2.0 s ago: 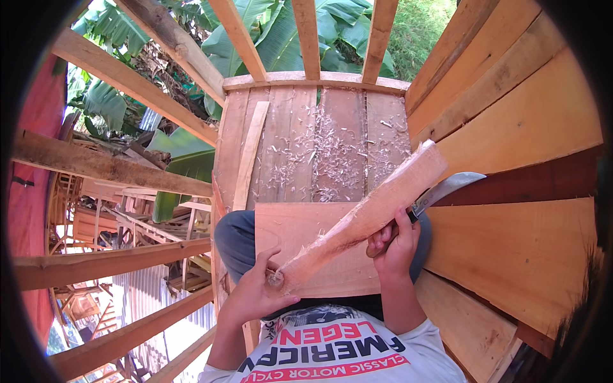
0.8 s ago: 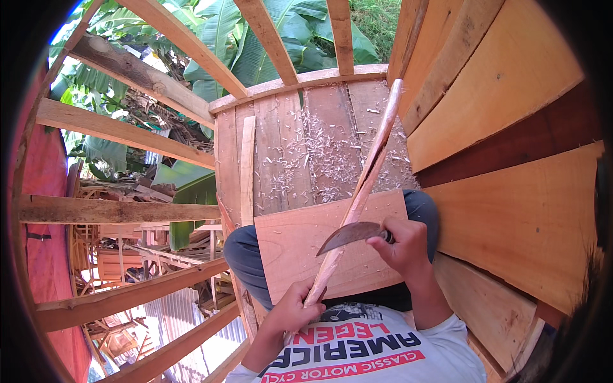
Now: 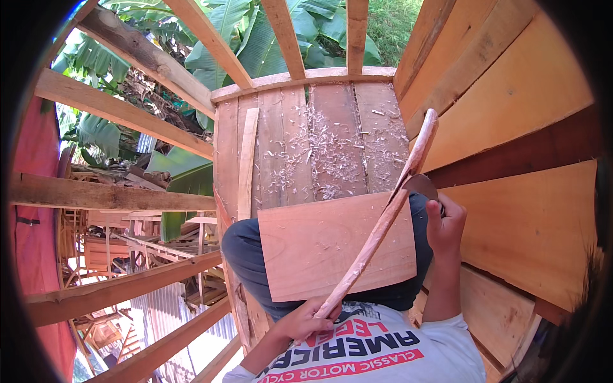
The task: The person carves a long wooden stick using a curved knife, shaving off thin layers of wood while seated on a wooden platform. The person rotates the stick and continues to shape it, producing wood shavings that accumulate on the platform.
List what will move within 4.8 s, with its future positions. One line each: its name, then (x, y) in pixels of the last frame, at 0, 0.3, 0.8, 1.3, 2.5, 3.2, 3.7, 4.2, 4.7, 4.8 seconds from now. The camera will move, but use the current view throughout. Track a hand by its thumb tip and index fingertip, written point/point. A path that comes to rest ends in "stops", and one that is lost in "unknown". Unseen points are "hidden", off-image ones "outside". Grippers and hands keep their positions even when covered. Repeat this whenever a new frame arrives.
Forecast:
long carved wooden stick: (383, 226) (345, 190) (371, 191) (363, 191) (362, 184) (382, 171) (356, 142) (368, 173) (348, 171) (346, 172)
curved knife: (424, 189) (358, 244) (359, 251) (405, 202) (397, 145) (412, 147) (359, 233) (372, 237) (361, 233) (362, 233)
left hand: (337, 325)/(330, 313) (312, 308)/(315, 301) (331, 305)/(328, 297) (325, 308)/(325, 301) (337, 278)/(369, 257) (367, 270)/(367, 275) (347, 254)/(342, 258) (356, 278)/(348, 279) (343, 280)/(339, 276) (343, 280)/(339, 277)
right hand: (423, 199)/(435, 214) (359, 252)/(382, 249) (355, 260)/(385, 252) (405, 212)/(423, 221) (366, 187)/(364, 180) (384, 182)/(381, 180) (362, 244)/(381, 244) (364, 248)/(398, 232) (353, 245)/(388, 230) (353, 244)/(388, 230)

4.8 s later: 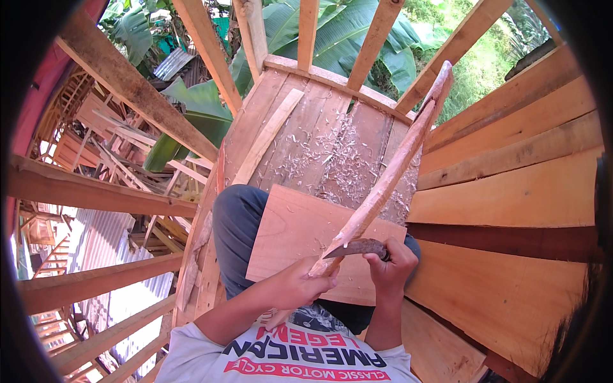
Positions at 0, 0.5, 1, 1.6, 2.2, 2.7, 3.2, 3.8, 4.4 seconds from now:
long carved wooden stick: (383, 190) (372, 183) (378, 180) (389, 198) (387, 202) (382, 198) (383, 196) (375, 189) (385, 204)
curved knife: (364, 247) (361, 239) (355, 243) (354, 248) (357, 247) (357, 248) (359, 241) (353, 238) (361, 245)
left hand: (338, 282)/(333, 278) (333, 276)/(329, 274) (328, 275)/(331, 271) (336, 285)/(338, 276) (333, 288)/(340, 278) (331, 286)/(337, 275) (331, 285)/(340, 274) (324, 282)/(334, 271) (330, 290)/(340, 277)
right hand: (355, 253)/(385, 255) (354, 244)/(378, 249) (355, 281)/(355, 268) (361, 284)/(359, 270) (360, 281)/(359, 269) (363, 286)/(359, 273) (373, 268)/(377, 254) (357, 276)/(361, 259) (365, 279)/(370, 265)

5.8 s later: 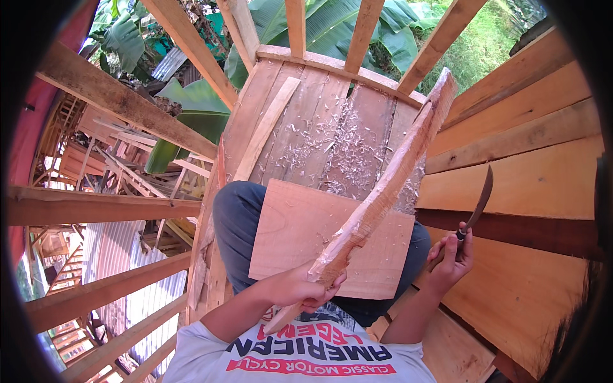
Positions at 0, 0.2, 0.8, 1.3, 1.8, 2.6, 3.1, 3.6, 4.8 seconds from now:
long carved wooden stick: (379, 199) (380, 197) (378, 197) (374, 199) (378, 201) (385, 177) (398, 180) (408, 221) (394, 200)
curved knife: (478, 209) (357, 250) (358, 240) (472, 220) (455, 219) (412, 232) (362, 242) (458, 219) (362, 262)
left hand: (324, 297)/(336, 282) (330, 291)/(340, 280) (325, 290)/(337, 277) (321, 297)/(333, 280) (322, 299)/(334, 284) (328, 269)/(328, 258) (330, 265)/(323, 249) (324, 299)/(319, 283) (320, 300)/(322, 289)
right hand: (440, 237)/(449, 224) (385, 273)/(387, 256) (374, 272)/(378, 254) (431, 250)/(438, 235) (430, 246)/(433, 232) (402, 257)/(396, 245) (364, 256)/(376, 259) (445, 230)/(439, 247) (357, 267)/(393, 261)

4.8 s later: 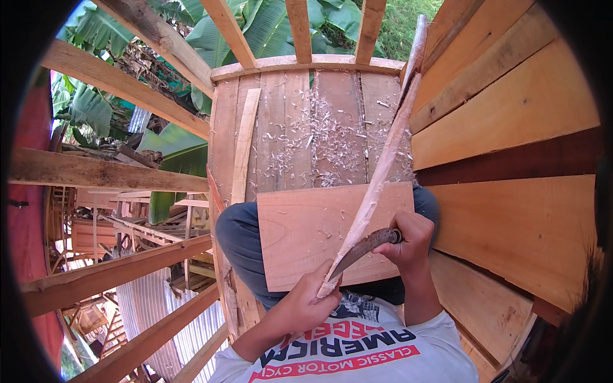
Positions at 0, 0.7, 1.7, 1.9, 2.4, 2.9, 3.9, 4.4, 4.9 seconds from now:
long carved wooden stick: (381, 174) (407, 222) (356, 154) (386, 144) (410, 151) (375, 136) (325, 145) (330, 151) (356, 140)
curved knife: (368, 245) (470, 163) (417, 198) (419, 197) (435, 183) (380, 188) (353, 182) (364, 187) (356, 201)
left hand: (338, 294)/(337, 283) (339, 307)/(337, 295) (328, 262)/(311, 249) (339, 252)/(318, 234) (349, 249)/(319, 224) (325, 249)/(294, 227) (302, 262)/(274, 244) (296, 255)/(268, 235) (303, 253)/(276, 228)
right hand: (363, 253)/(400, 235) (459, 174)/(461, 196) (414, 209)/(411, 227) (399, 218)/(393, 228) (381, 206)/(392, 220) (379, 201)/(410, 201) (351, 190)/(393, 183) (378, 207)/(389, 201) (383, 243)/(376, 225)

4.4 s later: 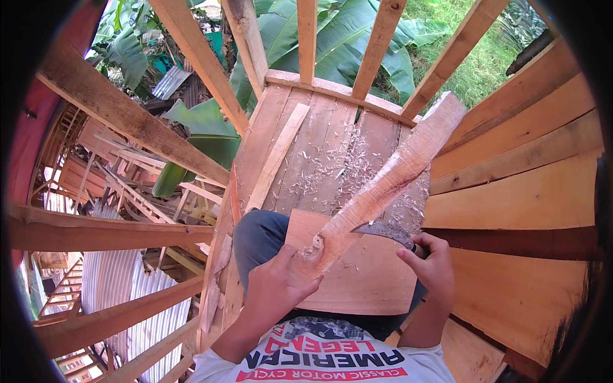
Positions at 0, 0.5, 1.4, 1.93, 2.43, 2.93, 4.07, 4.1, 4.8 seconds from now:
long carved wooden stick: (377, 193) (402, 191) (402, 189) (405, 194) (406, 206) (408, 200) hidden hidden (404, 210)
curved knife: (391, 232) (383, 242) (396, 239) (392, 245) (441, 222) (394, 248) (476, 240) (456, 241) (452, 245)
left hand: (318, 277)/(296, 251) (327, 276)/(309, 247) (333, 281)/(314, 253) (329, 281)/(312, 252) (332, 288)/(318, 259) (334, 284)/(317, 256) unknown
right hand: (399, 252)/(408, 249) (397, 283)/(394, 267) (405, 272)/(413, 257) (408, 277)/(399, 275) (425, 255)/(417, 264) (402, 278)/(397, 287) (449, 262)/(444, 269) (434, 271)/(431, 277) (438, 275)/(430, 281)

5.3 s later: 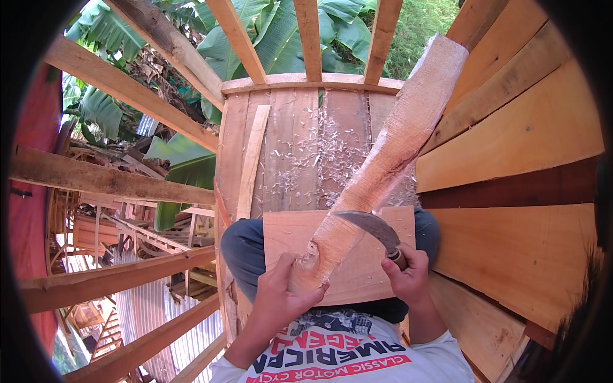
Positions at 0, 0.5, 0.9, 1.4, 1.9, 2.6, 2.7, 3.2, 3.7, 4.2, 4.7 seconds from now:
long carved wooden stick: (377, 176) (382, 186) (388, 182) (368, 178) (365, 186) (376, 190) (371, 187) (372, 182) (366, 179) (366, 188) (331, 184)
curved knife: (379, 230) (374, 237) (379, 233) (381, 243) (424, 219) (353, 255) (356, 243) (376, 233) (364, 239) (446, 209) (348, 224)
left hand: (325, 287)/(304, 262) (322, 289)/(301, 265) (327, 290)/(305, 264) (315, 283)/(294, 261) (323, 293)/(303, 270) (315, 292)/(296, 267) (316, 292)/(296, 267) (318, 292)/(299, 266) (315, 286)/(295, 264) (322, 291)/(303, 269) (308, 286)/(285, 265)
right hand: (393, 249)/(399, 253) (382, 273)/(386, 275) (378, 253)/(390, 256) (385, 271)/(388, 268) (402, 238)/(409, 242) (374, 278)/(371, 279) (375, 276)/(370, 277) (387, 248)/(390, 255) (375, 272)/(379, 278) (436, 244)/(422, 247) (362, 251)/(372, 246)

